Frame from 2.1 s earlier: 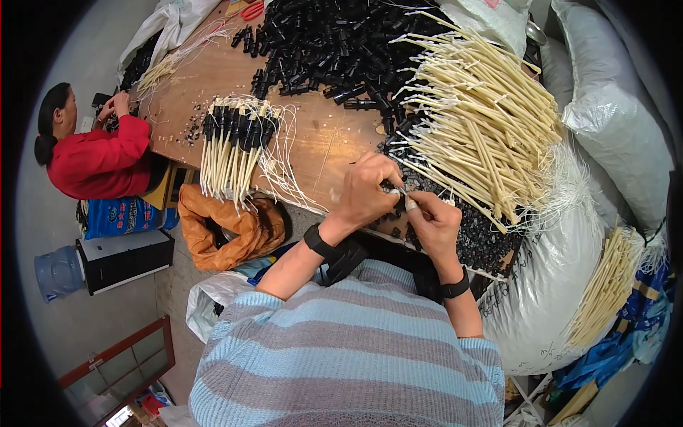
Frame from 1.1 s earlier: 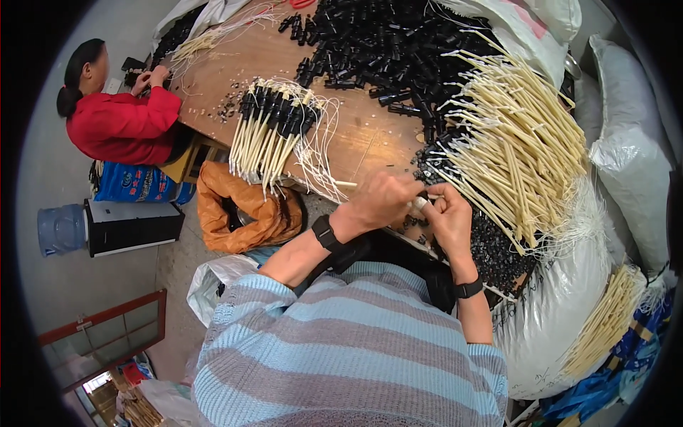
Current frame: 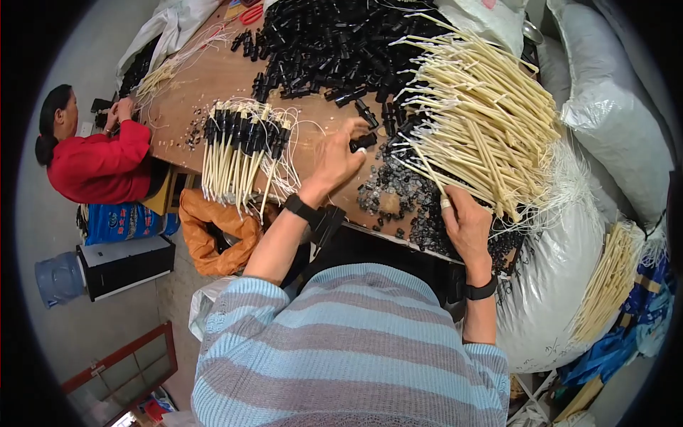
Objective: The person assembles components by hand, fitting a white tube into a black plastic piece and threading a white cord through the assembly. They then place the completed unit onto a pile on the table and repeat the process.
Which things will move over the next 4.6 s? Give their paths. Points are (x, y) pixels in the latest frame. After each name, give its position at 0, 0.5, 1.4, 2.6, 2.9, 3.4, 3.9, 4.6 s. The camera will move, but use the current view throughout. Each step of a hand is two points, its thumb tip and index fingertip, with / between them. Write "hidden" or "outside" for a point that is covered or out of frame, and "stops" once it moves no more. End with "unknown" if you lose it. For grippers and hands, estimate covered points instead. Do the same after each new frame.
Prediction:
cream tube with white cord: (429, 171) (409, 182) (418, 202) (374, 193) (364, 202) (365, 208) (364, 200) (345, 189)
black plastic socket: (363, 142) (370, 162) hidden (390, 196) (390, 203) (395, 207) (400, 204) (403, 197)
left hand: (360, 147)/(363, 134) (367, 172)/(385, 161) (388, 196)/(414, 184) (375, 198)/(395, 185) (380, 208)/(402, 194) (380, 190)/(386, 186) (348, 166)/(357, 153) (399, 190)/(403, 178)
right hand: (447, 201)/(448, 191) (428, 209)/(423, 193) (434, 197)/(438, 181) (406, 203)/(405, 196) (400, 208)/(397, 197) (412, 204)/(410, 197) (412, 198)/(409, 201) (407, 193)/(404, 190)

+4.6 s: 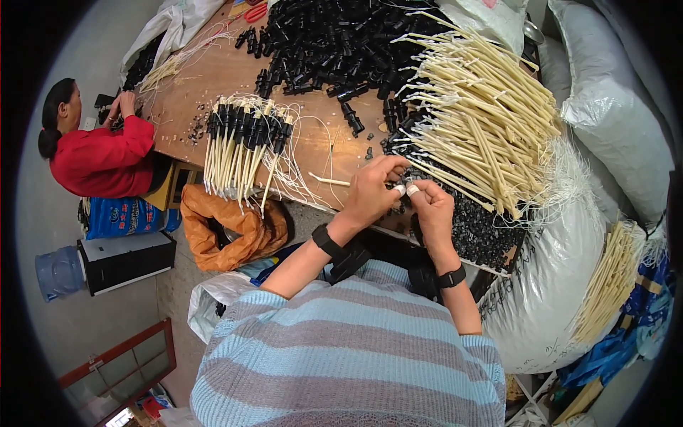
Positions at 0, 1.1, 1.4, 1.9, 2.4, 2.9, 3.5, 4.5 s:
cream tube with white cord: (347, 184) (334, 183) (265, 162) (269, 176) stops
black plastic socket: (404, 192) (378, 185) (276, 133) (282, 137) stops
cream tube with white cord: hidden hidden hidden (430, 175) (402, 183) (361, 147) (416, 186) (386, 175)
black plastic socket: (352, 118) (352, 118) (352, 118) (359, 128) (365, 160) (343, 156) (398, 191) (381, 176)
left hand: (401, 186)/(404, 174) (368, 185)/(376, 176) (280, 137)/(275, 122) (351, 130)/(359, 121) (363, 165)/(377, 152) (344, 154)/(353, 153) (400, 194)/(411, 176) (370, 183)/(384, 167)
right hand: (409, 189)/(405, 186) (384, 188)/(390, 179) (387, 197)/(387, 176) (465, 195)/(467, 192) (428, 206)/(426, 193) (467, 196)/(459, 200) (430, 185)/(425, 177) (411, 193)/(411, 188)

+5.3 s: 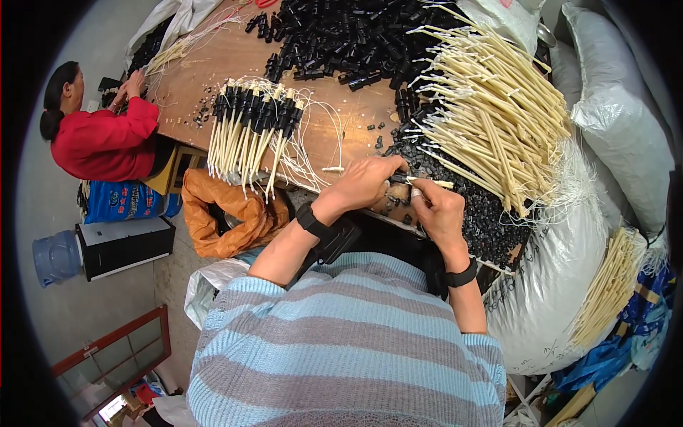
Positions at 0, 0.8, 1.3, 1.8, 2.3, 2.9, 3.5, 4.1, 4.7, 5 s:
cream tube with white cord: (395, 177) (405, 191) (401, 181) (413, 178) (404, 185) (412, 183) (401, 185) (367, 181) (276, 162) (276, 162)
black plastic socket: (398, 178) (405, 191) (419, 184) (412, 176) (413, 179) (413, 181) (405, 185) (358, 157) (313, 132) (293, 122)
left hand: (380, 179)/(402, 166) (394, 182)/(404, 175) (396, 158)/(410, 149) (404, 175)/(414, 170) (416, 184)/(430, 178) (401, 178)/(409, 168) (400, 191)/(414, 177) (394, 184)/(397, 176) (329, 119)/(329, 92) (374, 105)/(381, 91)
right hand: (416, 190)/(415, 182) (409, 190)/(407, 180) (429, 179)/(424, 178) (421, 177)/(422, 175) (423, 178)/(421, 181) (420, 183)/(421, 177) (429, 202)/(418, 178) (408, 180)/(411, 176) (408, 187)/(412, 171) (500, 179)/(507, 170)

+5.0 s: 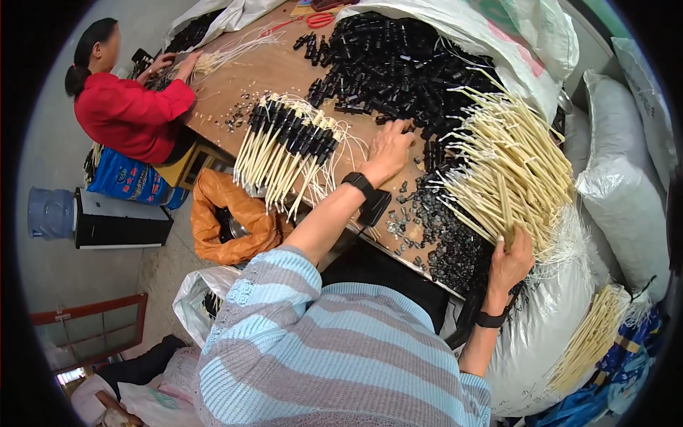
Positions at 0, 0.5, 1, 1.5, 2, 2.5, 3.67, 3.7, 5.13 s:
cream tube with white cord: (505, 205) (475, 209) (430, 214) (436, 210) (432, 216) (431, 227) (393, 216) (394, 217) (382, 224)
black plastic socket: (404, 128) (399, 171) (395, 184) (389, 181) (394, 184) (396, 199) (417, 211) (417, 211) (419, 236)
left hand: (404, 148)/(413, 136) (403, 176)/(403, 165) (398, 192)/(396, 182) (396, 190)/(390, 182) (391, 187)/(391, 182) (391, 204)/(393, 193) (422, 229)/(427, 220) (418, 228)/(425, 218) (414, 232)/(417, 228)
right hand: (506, 234)/(513, 227) (480, 232)/(482, 226) (459, 249)/(457, 242) (467, 247)/(464, 241) (463, 252)/(461, 246) (463, 253)/(461, 249) (429, 242)/(432, 235) (430, 242)/(432, 235) (429, 236)/(432, 231)

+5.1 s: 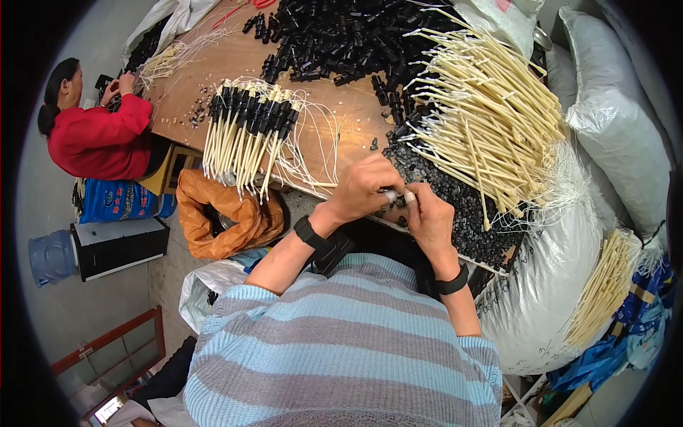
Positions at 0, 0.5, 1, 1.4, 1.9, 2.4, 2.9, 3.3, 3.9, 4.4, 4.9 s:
cream tube with white cord: (357, 189) (369, 187) (350, 179) (351, 176) (368, 185) (342, 175) (271, 158) (272, 164) stops
black plastic socket: (397, 195) (406, 194) (410, 189) (409, 185) (411, 193) (407, 192) (270, 113) (289, 123) stops
cream tube with white cord: hidden hidden hidden hidden hidden hidden hidden (471, 154) (412, 165) (430, 193) (374, 169)
black plastic socket: hidden hidden hidden hidden hidden hidden hidden (396, 115) (380, 143) (385, 153) (391, 163)
left hand: (390, 192)/(393, 187) (367, 142)/(382, 128) (408, 177)/(421, 164) (401, 183)/(409, 167) (407, 194)/(426, 174) (395, 188)/(403, 182) (267, 118)/(259, 103) (391, 120)/(404, 108) (371, 151)/(390, 135) (401, 186)/(423, 180) (395, 173)/(397, 164)
right hand: (408, 193)/(410, 188) (420, 195)/(420, 188) (418, 184)/(417, 183) (415, 184)/(412, 180) (440, 185)/(433, 182) (413, 193)/(416, 187) (399, 178)/(401, 154) (480, 183)/(486, 181) (434, 192)/(431, 175) (442, 189)/(451, 175) (398, 196)/(403, 186)

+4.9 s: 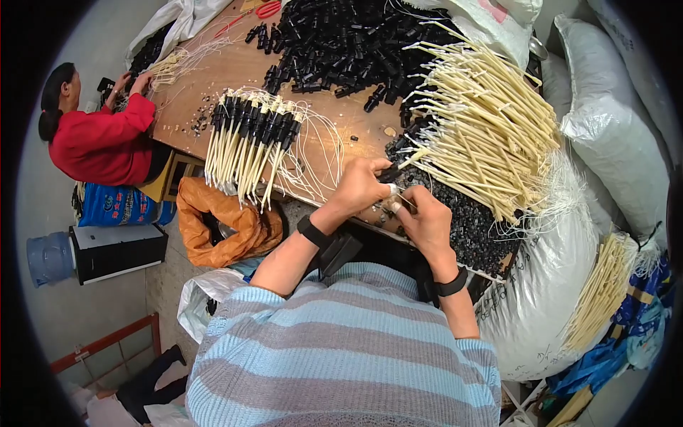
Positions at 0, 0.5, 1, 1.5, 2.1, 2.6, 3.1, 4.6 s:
cream tube with white cord: (374, 179) (367, 184) (362, 190) (362, 198) (350, 183) (364, 195) (336, 187) (275, 172)
black plastic socket: (390, 173) (392, 185) (390, 195) (397, 203) (408, 195) (409, 200) (400, 191) (296, 135)
left hand: (394, 183)/(396, 174) (372, 190)/(391, 175) (389, 196)/(402, 180) (359, 140)/(366, 133) (404, 187)/(412, 174) (398, 198)/(412, 183) (379, 195)/(392, 184) (373, 166)/(391, 153)
right hand: (397, 206)/(402, 195) (409, 196)/(409, 191) (403, 203)/(403, 195) (411, 200)/(408, 198) (410, 188)/(406, 187) (432, 193)/(425, 185) (396, 196)/(404, 185) (423, 193)/(423, 183)

